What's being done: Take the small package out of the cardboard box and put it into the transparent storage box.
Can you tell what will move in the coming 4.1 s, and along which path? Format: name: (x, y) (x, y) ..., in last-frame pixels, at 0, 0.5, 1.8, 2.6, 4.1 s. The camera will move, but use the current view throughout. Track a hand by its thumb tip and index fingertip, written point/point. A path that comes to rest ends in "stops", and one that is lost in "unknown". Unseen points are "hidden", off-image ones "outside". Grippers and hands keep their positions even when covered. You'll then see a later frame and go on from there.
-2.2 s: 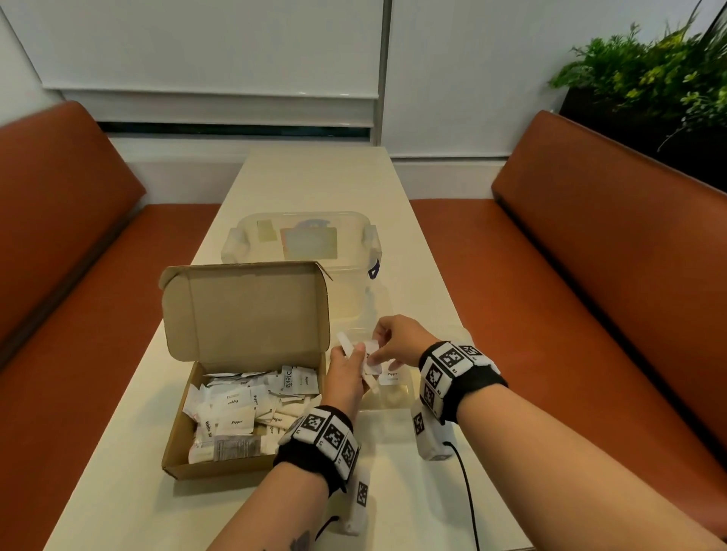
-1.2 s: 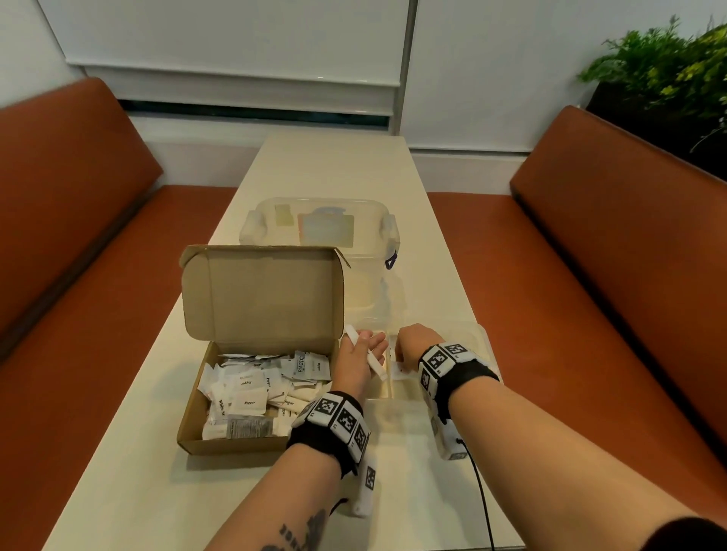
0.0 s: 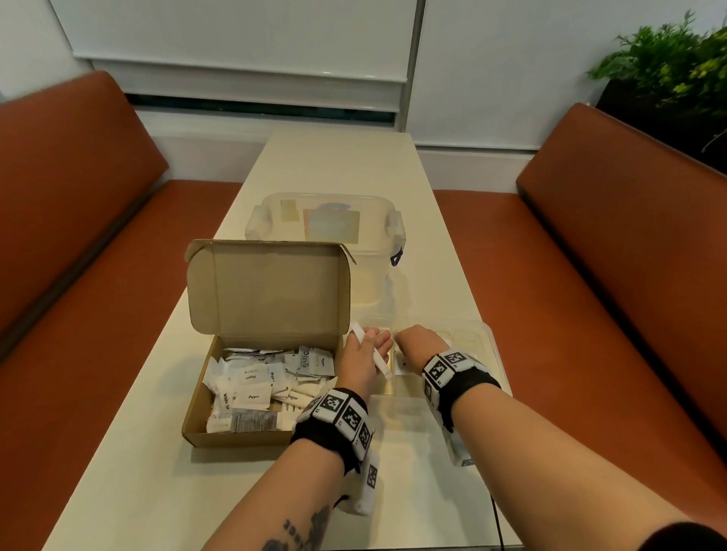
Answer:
left hand: (375, 332)/(381, 333) (377, 326)/(392, 327) (363, 371)/(350, 370) (361, 372)/(352, 372) (319, 374)/(324, 361)
right hand: (406, 348)/(403, 347) (386, 354)/(388, 341) (378, 369)/(377, 358) (365, 364)/(367, 347) (331, 378)/(328, 368)

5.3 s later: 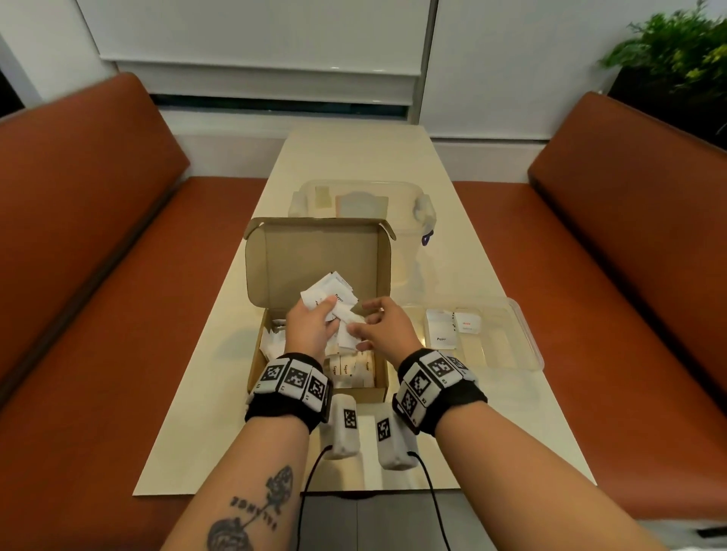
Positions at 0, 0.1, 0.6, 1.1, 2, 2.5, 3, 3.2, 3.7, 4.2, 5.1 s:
bunch of white sachets: (331, 298) (333, 300) (323, 303) (368, 309) (366, 306) (366, 308) (374, 306) (385, 309) (398, 306) (390, 308) (388, 322)
white stick packet: hidden hidden (364, 307) (373, 287) (366, 289) (373, 291) (404, 316) (422, 310) (427, 297) (415, 311) (425, 319)
left hand: (333, 298)/(333, 288) (335, 299)/(335, 291) (326, 302)/(324, 298) (356, 290)/(360, 288) (373, 310)/(370, 288) (381, 315)/(380, 297) (378, 312)/(374, 291) (389, 315)/(385, 294) (407, 309)/(405, 297) (401, 319)/(394, 299) (394, 328)/(388, 315)
right hand: (348, 327)/(359, 309) (351, 332)/(357, 316) (380, 326)/(381, 315) (380, 304)/(380, 293) (393, 290)/(386, 286) (379, 302)/(378, 300) (403, 315)/(406, 298) (422, 312)/(428, 290) (429, 303)/(441, 290) (427, 299)/(423, 284) (445, 322)/(443, 320)

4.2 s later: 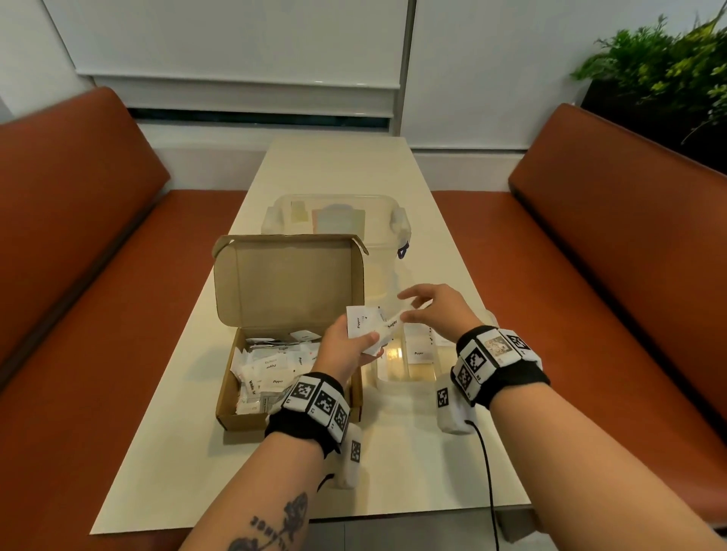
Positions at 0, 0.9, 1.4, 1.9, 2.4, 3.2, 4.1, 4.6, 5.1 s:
bunch of white sachets: (365, 324) (363, 338) (360, 341) (360, 340) (362, 340) (396, 333) (392, 331) (395, 324) (415, 323)
left hand: (375, 335)/(369, 314) (369, 344)/(364, 330) (366, 347)/(362, 334) (366, 348)/(362, 332) (366, 347)/(365, 332) (401, 337)/(400, 322) (389, 326)/(386, 315) (402, 331)/(397, 315) (423, 330)/(418, 315)
right hand: (401, 314)/(397, 299) (421, 336)/(418, 335) (396, 338)/(394, 337) (389, 348)/(388, 341) (384, 372)/(389, 341) (417, 324)/(413, 328) (414, 317)/(408, 320) (421, 310)/(412, 311) (429, 307)/(423, 316)

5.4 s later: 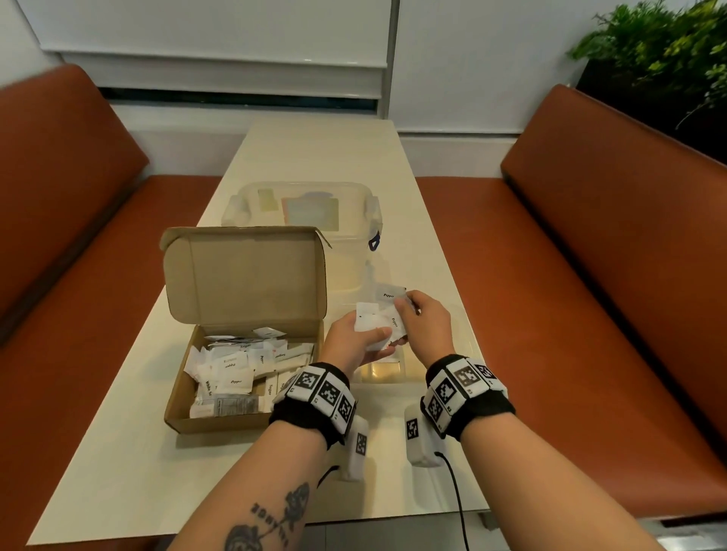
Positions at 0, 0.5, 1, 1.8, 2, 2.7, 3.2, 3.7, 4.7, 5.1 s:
bunch of white sachets: (379, 320) (367, 318) (366, 319) (377, 322) (377, 321) (380, 320) (380, 318) (384, 323) (368, 337) (368, 335)
grey Stevia sachet: hidden hidden hidden (397, 308) (405, 305) (399, 325) (406, 324) (420, 334) (447, 366) (447, 367)
left hand: (390, 331)/(383, 315) (364, 317)/(364, 307) (370, 319)/(368, 311) (388, 323)/(385, 307) (387, 323)/(382, 306) (390, 314)/(392, 310) (390, 321)/(387, 306) (392, 325)/(389, 310) (376, 339)/(371, 326) (375, 337)/(370, 323)
right hand: (400, 296)/(394, 305) (395, 304)/(392, 315) (404, 313)/(403, 321) (414, 298)/(404, 308) (423, 299)/(413, 305) (408, 329)/(407, 324) (414, 327)/(421, 319) (428, 327)/(431, 318) (446, 370)/(442, 351) (445, 370)/(440, 352)

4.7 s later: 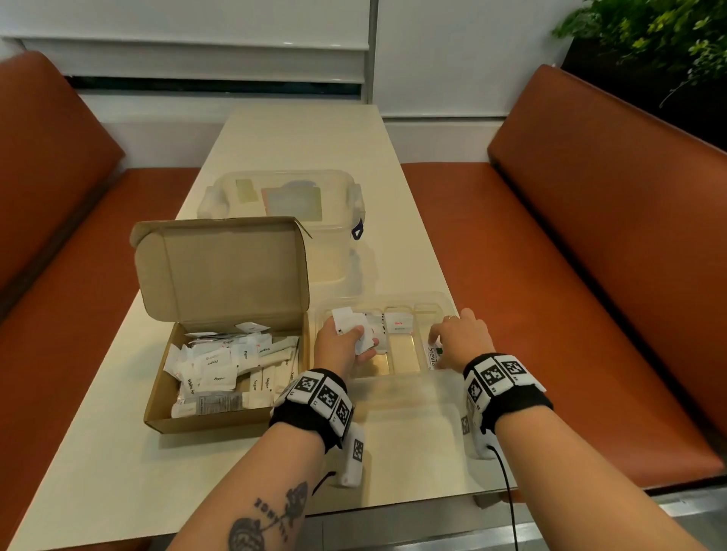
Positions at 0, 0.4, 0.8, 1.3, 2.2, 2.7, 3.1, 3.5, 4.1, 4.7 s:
bunch of white sachets: (353, 327) (353, 326) (354, 323) (351, 318) (332, 309) stops
white square sachet: hidden hidden hidden (358, 332) (367, 344) (367, 345) (365, 344) (370, 347) (370, 347) hidden
white square sachet: hidden hidden hidden hidden hidden hidden hidden (351, 320) (366, 332) (366, 339)
left hand: (361, 330)/(357, 316) (360, 328)/(355, 313) (358, 323)/(363, 312) (353, 314)/(358, 308) (331, 308)/(333, 295) (333, 309)/(336, 296) (338, 312)/(340, 300) (337, 306)/(342, 299) (330, 308)/(338, 302) (331, 308)/(336, 300)
right hand: (433, 358)/(429, 339) (432, 357)/(427, 340) (365, 331)/(370, 327) (367, 334)/(371, 326) (375, 337)/(370, 337) (377, 348)/(376, 338) (371, 331)/(370, 327) (354, 319)/(362, 304) (373, 334)/(378, 332) (373, 343)/(379, 339)

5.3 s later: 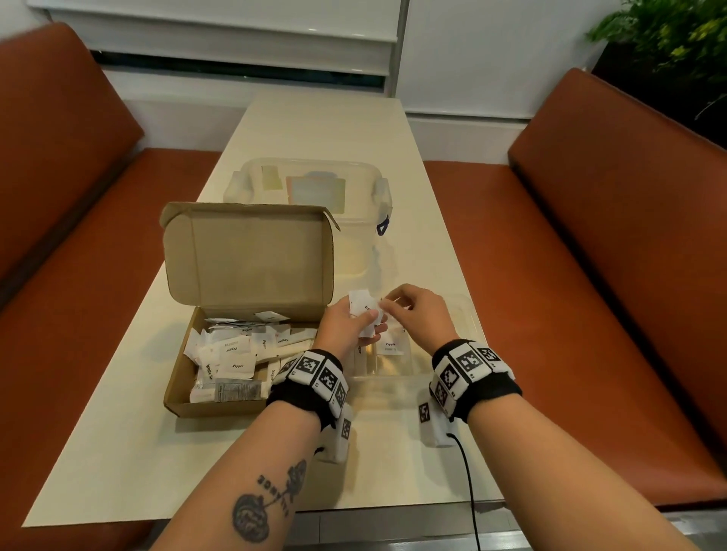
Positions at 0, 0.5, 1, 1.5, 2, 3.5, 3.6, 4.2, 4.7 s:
bunch of white sachets: (365, 310) (361, 312) (355, 307) (356, 307) (359, 308) (380, 314) (376, 312) (366, 311) (369, 314)
white square sachet: hidden (382, 315) (387, 326) (385, 340) (393, 344) stops
left hand: (374, 310)/(376, 301) (373, 319)/(375, 306) (363, 314)/(362, 297) (363, 315)/(363, 298) (362, 310)/(367, 299) (396, 314)/(398, 311) (392, 312)/(393, 311) (384, 310)/(380, 305) (383, 313)/(382, 308)
right hand: (382, 301)/(386, 302) (390, 310)/(385, 306) (397, 327)/(392, 331) (399, 338)/(395, 330) (373, 313)/(382, 316) (408, 308)/(407, 297) (409, 311)/(410, 306) (425, 323)/(427, 322) (428, 322)/(429, 315)

